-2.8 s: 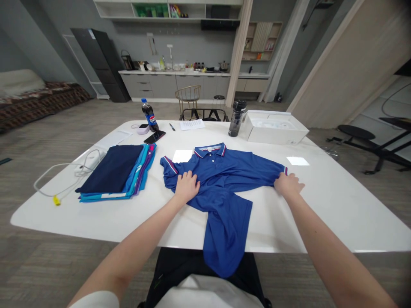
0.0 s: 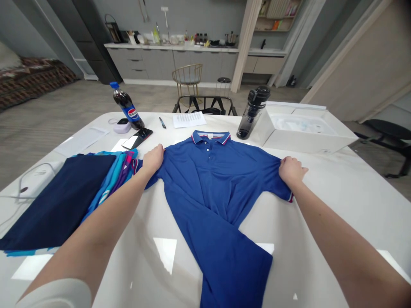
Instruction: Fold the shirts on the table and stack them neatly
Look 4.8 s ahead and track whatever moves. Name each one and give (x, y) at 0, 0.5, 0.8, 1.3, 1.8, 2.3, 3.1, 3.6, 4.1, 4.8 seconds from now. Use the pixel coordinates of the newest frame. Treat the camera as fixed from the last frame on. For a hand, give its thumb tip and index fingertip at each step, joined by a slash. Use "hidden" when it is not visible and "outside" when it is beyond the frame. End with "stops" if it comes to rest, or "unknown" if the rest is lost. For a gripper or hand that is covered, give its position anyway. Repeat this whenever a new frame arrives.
blue polo shirt with striped collar and cuffs: (212, 195) (215, 189) (218, 188) (217, 199) (217, 248) (210, 238) (194, 252) (214, 251) (213, 224) (213, 198)
left hand: (164, 151)/(162, 150) (181, 148)/(179, 142) (219, 184)/(215, 172) (239, 238)/(242, 221) (199, 263)/(219, 253) outside (178, 291)/(178, 255) (187, 281)/(186, 243) (186, 203)/(182, 185) (175, 155)/(167, 148)
right hand: (284, 161)/(283, 162) (269, 152)/(273, 148) (227, 179)/(227, 170) (244, 229)/(248, 222) outside outside/(215, 293) outside/(240, 293) (305, 297)/(299, 274) (255, 195)/(256, 188) (271, 156)/(272, 153)

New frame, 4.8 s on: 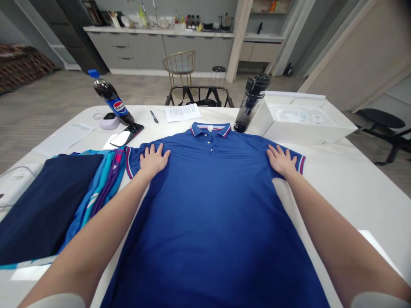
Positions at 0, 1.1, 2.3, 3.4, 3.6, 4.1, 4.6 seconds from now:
left hand: (169, 151)/(161, 145) (166, 145)/(160, 137) (187, 195)/(183, 178) (196, 167)/(191, 155) (192, 149)/(187, 142) (187, 141)/(184, 133) (205, 158)/(201, 148)
right hand: (269, 150)/(271, 146) (226, 137)/(230, 131) (248, 174)/(251, 164) (225, 177)/(227, 164) (223, 153)/(225, 145) (215, 143)/(218, 137) (225, 161)/(227, 152)

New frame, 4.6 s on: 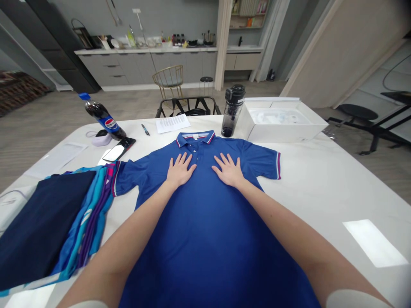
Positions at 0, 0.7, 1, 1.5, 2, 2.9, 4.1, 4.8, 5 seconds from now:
blue polo shirt with striped collar and cuffs: (200, 202) (205, 201) (210, 198) (212, 197) (202, 198) (185, 200) (190, 212) (189, 211) (187, 218)
left hand: (195, 164)/(191, 155) (211, 146)/(208, 144) (226, 136)/(224, 136) (223, 136)/(224, 136) (201, 132)/(204, 138) (175, 143)/(176, 144) (200, 184)/(205, 182) (232, 244)/(235, 238) (235, 252)/(237, 247)
right hand: (214, 165)/(215, 156) (272, 152)/(275, 148) (273, 154)/(278, 153) (279, 146)/(281, 149) (195, 126)/(195, 127) (216, 133)/(216, 138) (217, 206)/(217, 206) (258, 293)/(262, 290) (262, 301)/(262, 296)

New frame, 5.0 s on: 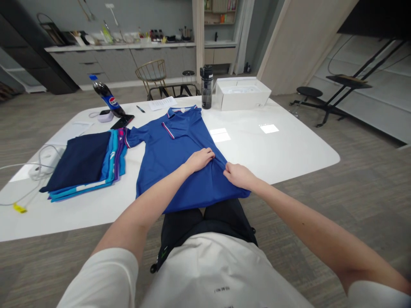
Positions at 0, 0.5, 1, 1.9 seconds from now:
left hand: (212, 158)/(214, 158) (199, 172)/(204, 171) (191, 175)/(193, 177) (171, 118)/(169, 116)
right hand: (225, 171)/(227, 173) (210, 201)/(214, 192) (207, 199)/(212, 200) (197, 114)/(198, 110)

